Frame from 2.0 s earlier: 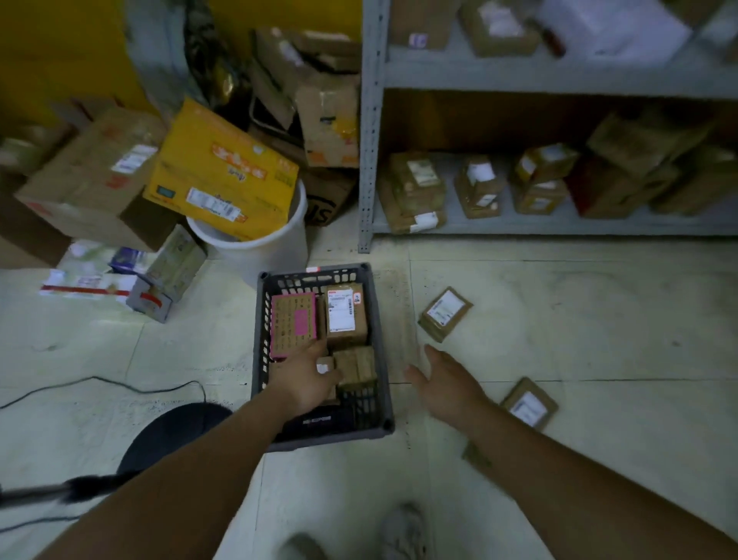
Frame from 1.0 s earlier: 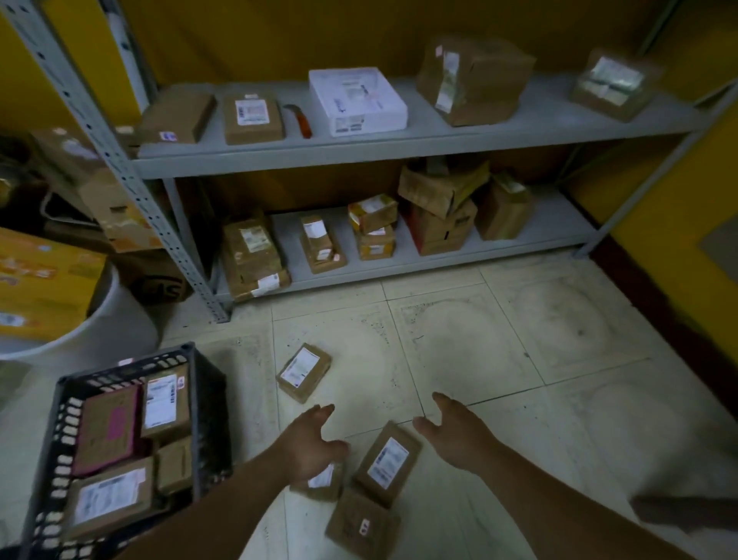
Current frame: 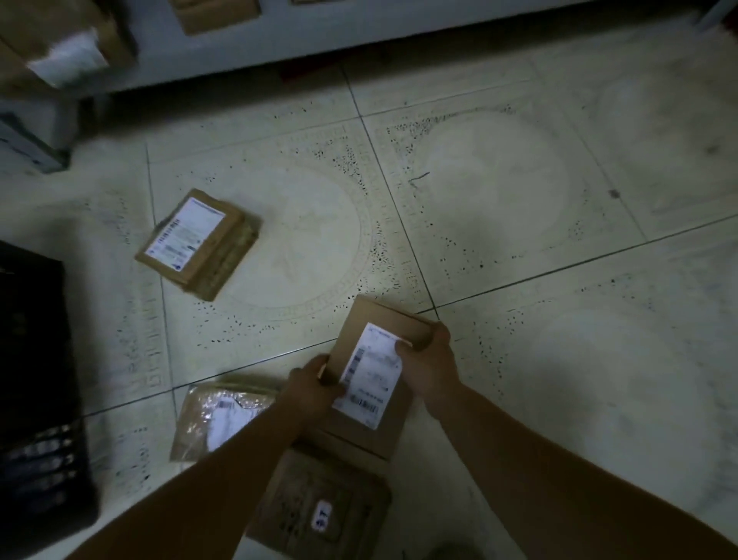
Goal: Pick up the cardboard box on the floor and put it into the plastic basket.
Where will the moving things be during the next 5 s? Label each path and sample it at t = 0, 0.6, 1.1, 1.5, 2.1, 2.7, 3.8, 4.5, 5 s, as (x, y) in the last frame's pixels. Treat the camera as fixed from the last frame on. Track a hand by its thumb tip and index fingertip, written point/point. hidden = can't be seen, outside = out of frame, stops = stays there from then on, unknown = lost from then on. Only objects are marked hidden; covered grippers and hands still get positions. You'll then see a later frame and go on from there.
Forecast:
flat cardboard box with white shipping label: (370, 375) hidden hidden hidden hidden outside outside outside outside

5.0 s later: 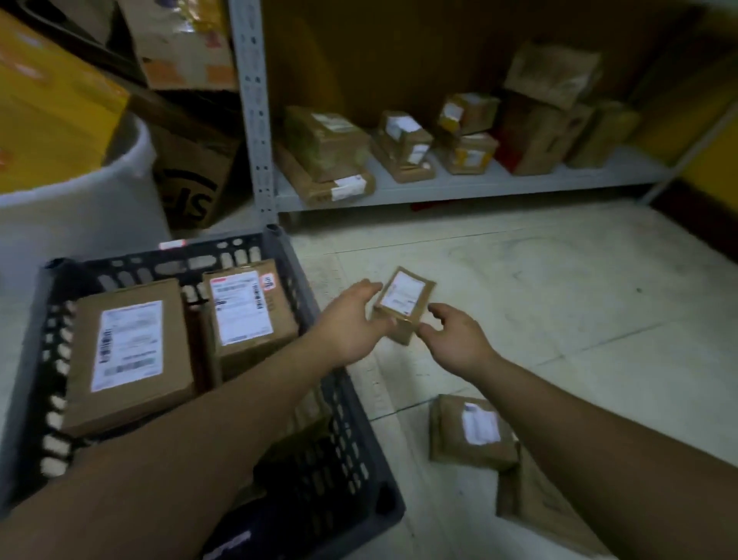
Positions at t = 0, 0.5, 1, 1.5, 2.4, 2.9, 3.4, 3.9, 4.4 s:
small box wrapped in shiny tape with torn label: (473, 431) (473, 431) (476, 429) (520, 340) (271, 324) (215, 445) (227, 509) outside outside
left hand: (397, 309)/(380, 273) (492, 386)/(462, 352) (471, 438)/(457, 442) (520, 354)/(497, 337) (208, 337)/(154, 300) (114, 410)/(141, 441) (177, 517)/(177, 534) outside outside/(120, 534)
right hand: (417, 320)/(426, 304) (533, 379)/(548, 360) (493, 418)/(490, 419) (529, 315)/(551, 307) (299, 266)/(315, 241) (224, 336)/(250, 338) (252, 435)/(266, 442) (216, 494)/(218, 490) (212, 518)/(209, 486)

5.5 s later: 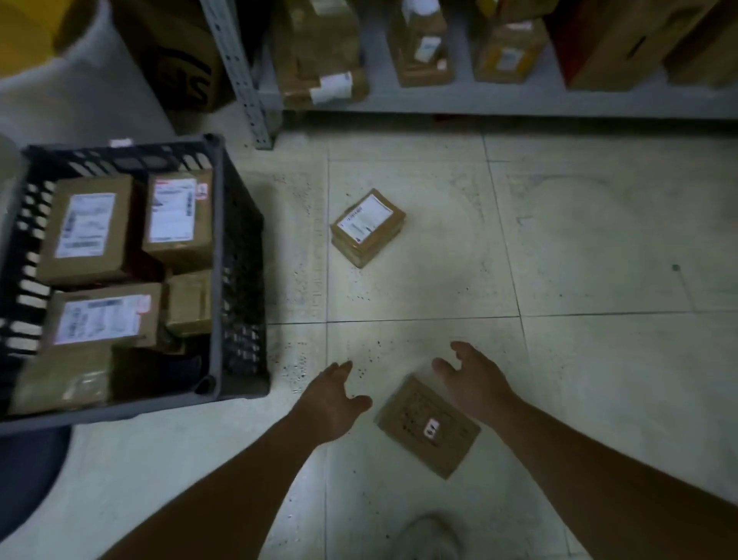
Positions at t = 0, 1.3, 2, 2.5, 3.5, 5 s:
cardboard box with cartoon drawing and red-edged sticker: (429, 426) (345, 306) (98, 265) outside (66, 304) (48, 306)
left hand: (372, 392)/(348, 355) (307, 272)/(254, 225) (55, 261)/(55, 234) outside (34, 296)/outside outside
right hand: (433, 357)/(452, 341) (371, 261)/(368, 266) (148, 176)/(188, 182) (37, 190)/(79, 205) (115, 271)/(147, 279) (83, 206)/(137, 192)

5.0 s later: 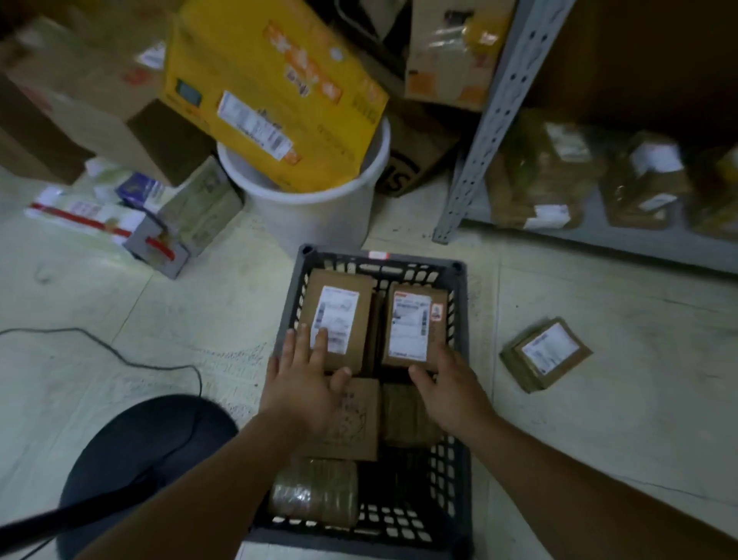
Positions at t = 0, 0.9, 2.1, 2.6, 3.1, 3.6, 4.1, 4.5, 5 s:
thick taped cardboard box with large white label: (545, 353) (551, 352) (564, 285) (441, 349) (408, 397) (415, 477) (433, 476) (417, 493) (401, 494)
left hand: (345, 359)/(320, 317) (554, 338)/(515, 331) (551, 293)/(520, 263) (416, 353)/(392, 321) (401, 400)/(369, 362) (401, 422)/(385, 405) (417, 477)/(416, 442) (401, 498)/(390, 453) (388, 501)/(372, 454)
right hand: (407, 359)/(429, 337) (582, 312)/(587, 310) (625, 266)/(626, 271) (488, 329)/(494, 329) (450, 388)/(464, 384) (427, 425)/(419, 435) (460, 457)/(471, 452) (442, 486)/(454, 469) (415, 518)/(432, 449)

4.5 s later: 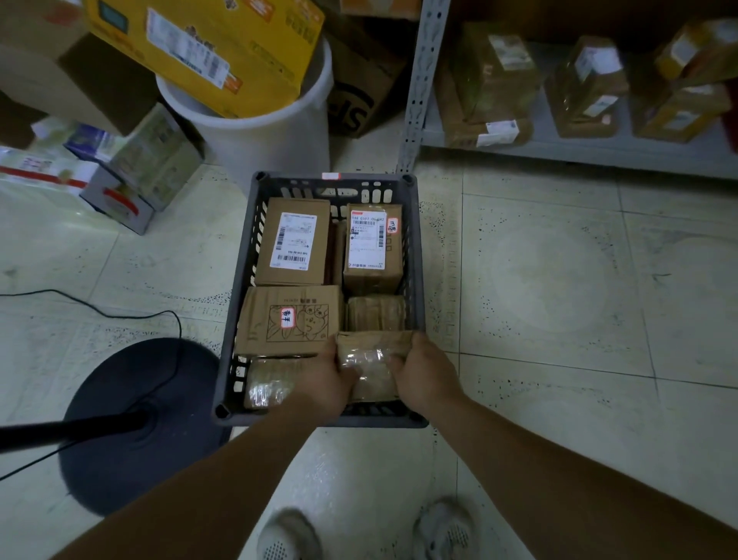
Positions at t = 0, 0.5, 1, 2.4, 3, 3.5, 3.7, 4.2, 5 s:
thick taped cardboard box with large white label: (374, 365) (364, 377) (360, 377) (371, 370) stops
left hand: (355, 363)/(346, 333) (351, 380)/(336, 346) (351, 377)/(330, 335) (358, 372)/(322, 327) (355, 373)/(326, 328) (358, 366)/(337, 316) (360, 381)/(347, 333) (357, 377)/(346, 339) (304, 322)/(291, 290)
right hand: (391, 350)/(405, 340) (375, 391)/(389, 334) (383, 392)/(385, 341) (363, 366)/(385, 322) (363, 373)/(386, 345) (356, 376)/(376, 329) (360, 369)/(376, 326) (364, 378)/(384, 348) (324, 332)/(348, 294)

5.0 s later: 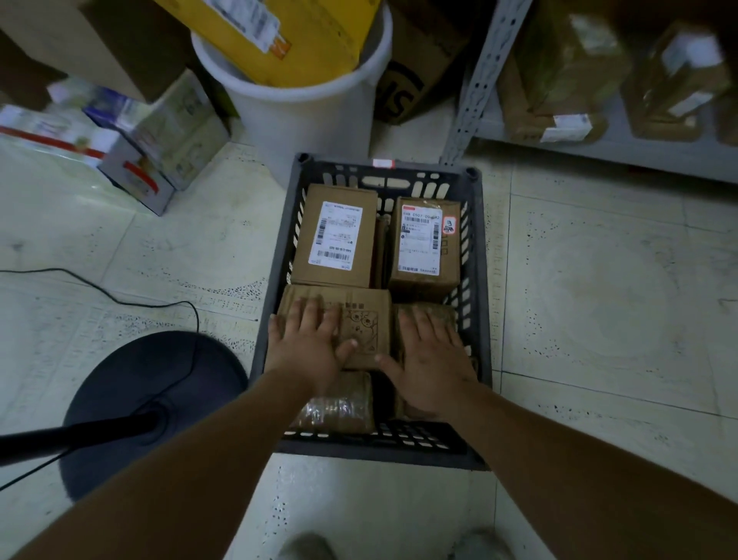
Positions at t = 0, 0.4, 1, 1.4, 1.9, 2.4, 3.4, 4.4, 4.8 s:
thick taped cardboard box with large white label: (417, 398) (417, 398) (417, 398) (417, 398) (417, 398) (417, 398) (417, 398) (431, 379) (436, 360)
left hand: (353, 334)/(337, 295) (379, 258)/(359, 223) (371, 252)/(352, 217) (372, 259)/(357, 221) (371, 293)/(354, 265) (381, 325)/(365, 281) (409, 416)/(414, 354) (423, 349)/(425, 332) (425, 328)/(413, 316)
right hand: (377, 349)/(403, 304) (395, 252)/(418, 220) (386, 247)/(402, 220) (398, 259)/(409, 228) (387, 282)/(397, 253) (401, 313)/(410, 305) (414, 393)/(436, 342) (434, 335)/(476, 278) (449, 311)/(482, 286)

